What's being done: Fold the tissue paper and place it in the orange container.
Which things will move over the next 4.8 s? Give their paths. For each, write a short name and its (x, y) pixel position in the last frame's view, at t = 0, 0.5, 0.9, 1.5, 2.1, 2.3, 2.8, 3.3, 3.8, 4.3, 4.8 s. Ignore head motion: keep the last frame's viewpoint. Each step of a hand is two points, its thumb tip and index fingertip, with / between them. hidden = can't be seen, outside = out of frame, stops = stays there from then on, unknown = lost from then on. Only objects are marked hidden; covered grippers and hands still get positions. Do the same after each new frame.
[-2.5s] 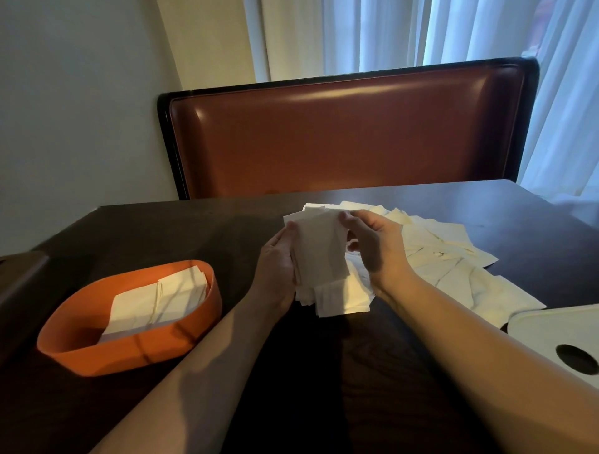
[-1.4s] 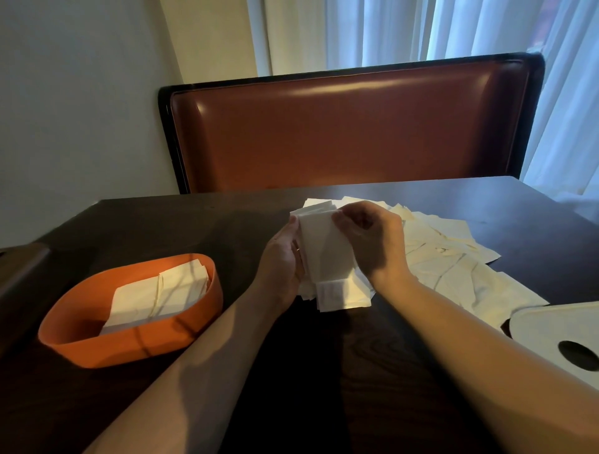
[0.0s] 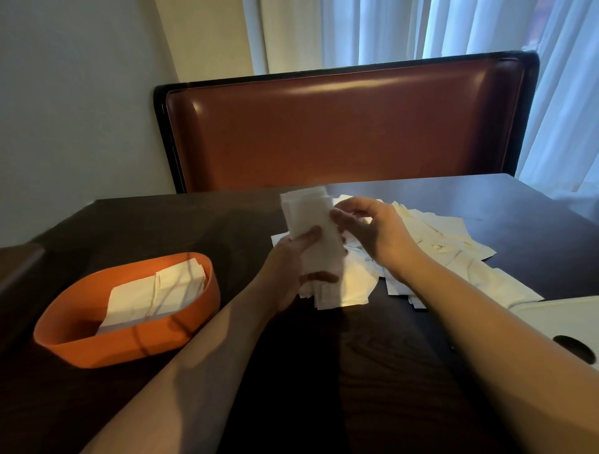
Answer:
stack of white tissues: (313, 232) (274, 226) (276, 227) (271, 227) (319, 245) (318, 244) (318, 242) (319, 244) (270, 225) (258, 225) (258, 226)
folded white tissue: (342, 286) (340, 276) (344, 279) (339, 253) (331, 245) (327, 242) (331, 235) hidden hidden hidden hidden
folded white tissue: hidden hidden hidden hidden hidden hidden hidden hidden (320, 265) (312, 256) (312, 241)
left hand: (319, 229)/(331, 230) (274, 208)/(282, 212) (282, 212)/(286, 216) (277, 211)/(283, 213) (296, 208)/(343, 228) (310, 218)/(333, 233) (291, 208)/(338, 225) (326, 240)/(339, 239) (273, 215)/(281, 213) (263, 216)/(272, 217) (264, 219)/(270, 220)
right hand: (332, 213)/(330, 215) (329, 256)/(338, 244) (343, 233)/(337, 233) (339, 231)/(345, 233) (335, 217)/(333, 208) (335, 214)/(337, 214) (333, 211)/(330, 216) (331, 212)/(329, 216) (321, 253)/(324, 245) (320, 242)/(319, 235) (326, 240)/(319, 237)

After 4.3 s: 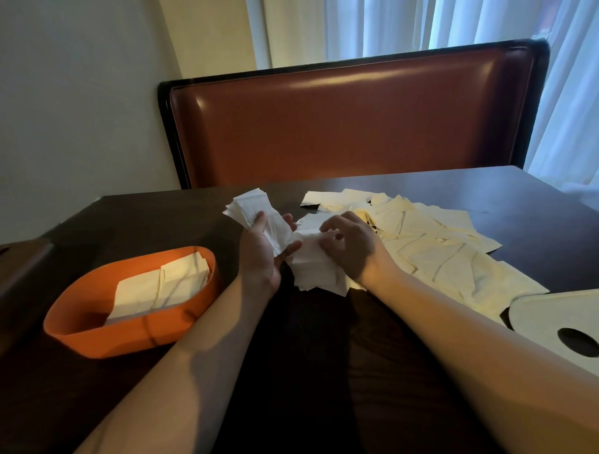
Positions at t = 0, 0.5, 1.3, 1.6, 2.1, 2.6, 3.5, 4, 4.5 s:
stack of white tissues: (260, 219) (260, 220) (320, 238) (326, 237) (326, 238) (329, 243) (302, 224) (317, 230) (316, 231)
folded white tissue: (314, 249) (314, 234) (337, 234) (335, 235) (335, 236) (337, 242) (343, 208) (327, 228) (323, 228)
left hand: (265, 210)/(274, 211) (266, 213)/(273, 214) (299, 204)/(338, 218) (317, 219)/(335, 233) (318, 218)/(336, 233) (325, 224)/(339, 235) (307, 221)/(318, 222) (297, 205)/(327, 218) (294, 205)/(328, 219)
right hand: (323, 236)/(322, 229) (328, 233)/(321, 231) (330, 211)/(331, 210) (344, 196)/(334, 200) (346, 196)/(333, 204) (348, 198)/(339, 210) (352, 196)/(339, 196) (337, 209)/(336, 212) (330, 209)/(334, 218)

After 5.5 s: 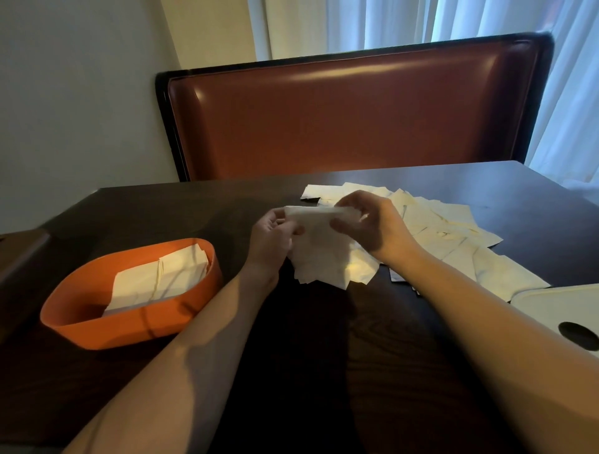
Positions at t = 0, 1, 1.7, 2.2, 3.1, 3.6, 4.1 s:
stack of white tissues: (321, 225) (299, 211) (257, 211) (260, 211) (316, 229) (268, 208) (272, 208)
folded white tissue: hidden hidden (323, 250) (328, 223) (319, 229) hidden hidden
left hand: (300, 229)/(303, 215) (308, 208)/(322, 206) (272, 204)/(268, 207) (274, 204)/(271, 206) (303, 199)/(342, 222) (276, 193)/(281, 195) (275, 192)/(281, 195)
right hand: (330, 221)/(336, 211) (341, 197)/(338, 212) (313, 258)/(312, 243) (336, 204)/(328, 210) (336, 203)/(335, 207) (315, 272)/(306, 248) (316, 268)/(317, 261)

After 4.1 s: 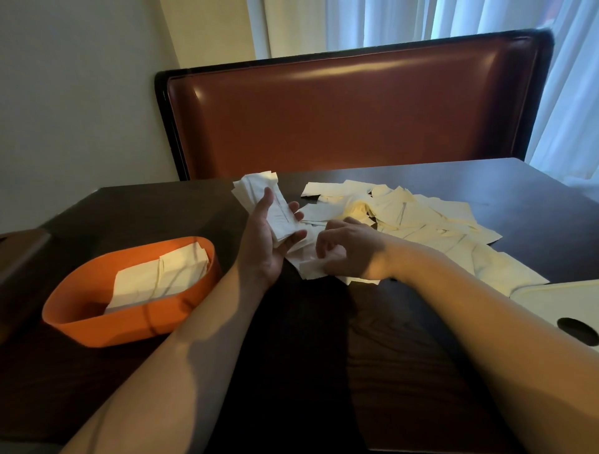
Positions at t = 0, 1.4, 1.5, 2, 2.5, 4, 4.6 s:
stack of white tissues: (271, 206) (282, 203) (292, 207) (316, 225) (303, 226) (321, 222) (296, 203)
folded white tissue: (316, 259) (344, 237) (342, 250) (335, 253) (325, 238) hidden hidden
left hand: (275, 190)/(281, 193) (287, 192)/(298, 196) (295, 195)/(312, 203) (331, 242)/(335, 225) (297, 211)/(306, 212) (295, 195)/(340, 220) (292, 180)/(316, 197)
right hand: (316, 266)/(317, 259) (342, 210)/(339, 212) (341, 212)/(335, 212) (337, 209)/(330, 216) (334, 213)/(333, 215) (340, 190)/(334, 190) (317, 206)/(313, 221)

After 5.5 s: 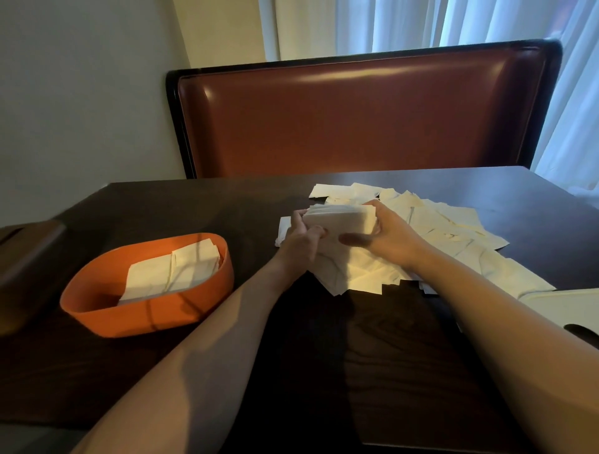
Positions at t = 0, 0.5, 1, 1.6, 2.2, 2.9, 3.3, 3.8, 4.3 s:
stack of white tissues: (340, 227) (294, 196) (169, 220) (120, 276) (137, 276) stops
small stack of white tissues: hidden hidden hidden hidden hidden (306, 233) (307, 233) (306, 212) (322, 224)
left hand: (321, 226)/(315, 211) (273, 196)/(269, 187) (144, 220)/(139, 211) (111, 274)/(87, 260) (152, 250)/(160, 237) (319, 243)/(310, 228) (312, 242)/(307, 237) (300, 194)/(299, 191) (298, 196)/(314, 200)
right hand: (338, 235)/(351, 211) (304, 196)/(307, 189) (185, 202)/(189, 188) (139, 254)/(167, 214) (187, 214)/(173, 207) (320, 252)/(334, 220) (348, 222)/(356, 226) (350, 205)/(354, 223) (337, 210)/(338, 187)

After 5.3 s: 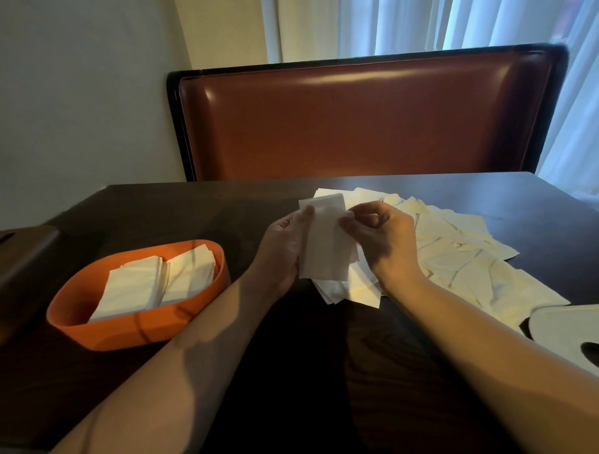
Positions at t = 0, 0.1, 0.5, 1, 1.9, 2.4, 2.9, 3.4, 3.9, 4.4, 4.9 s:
small stack of white tissues: (326, 238) (324, 239) (330, 241) (333, 241) (337, 240) (317, 235) (337, 238) (325, 217) (333, 239) (341, 249) (294, 223)
left hand: (307, 203)/(326, 212) (305, 207)/(322, 210) (309, 207)/(328, 216) (313, 212)/(329, 215) (324, 218)/(338, 225) (303, 212)/(321, 215) (312, 206)/(334, 215) (312, 216)/(318, 206) (323, 239)/(324, 230) (319, 210)/(361, 243) (307, 218)/(316, 222)
right hand: (342, 218)/(345, 212) (342, 218)/(344, 214) (345, 209)/(347, 209) (348, 202)/(349, 204) (350, 207)/(348, 214) (366, 191)/(360, 201) (346, 208)/(344, 211) (335, 225)/(339, 225) (353, 234)/(359, 237) (349, 212)/(343, 206) (346, 248)/(344, 241)

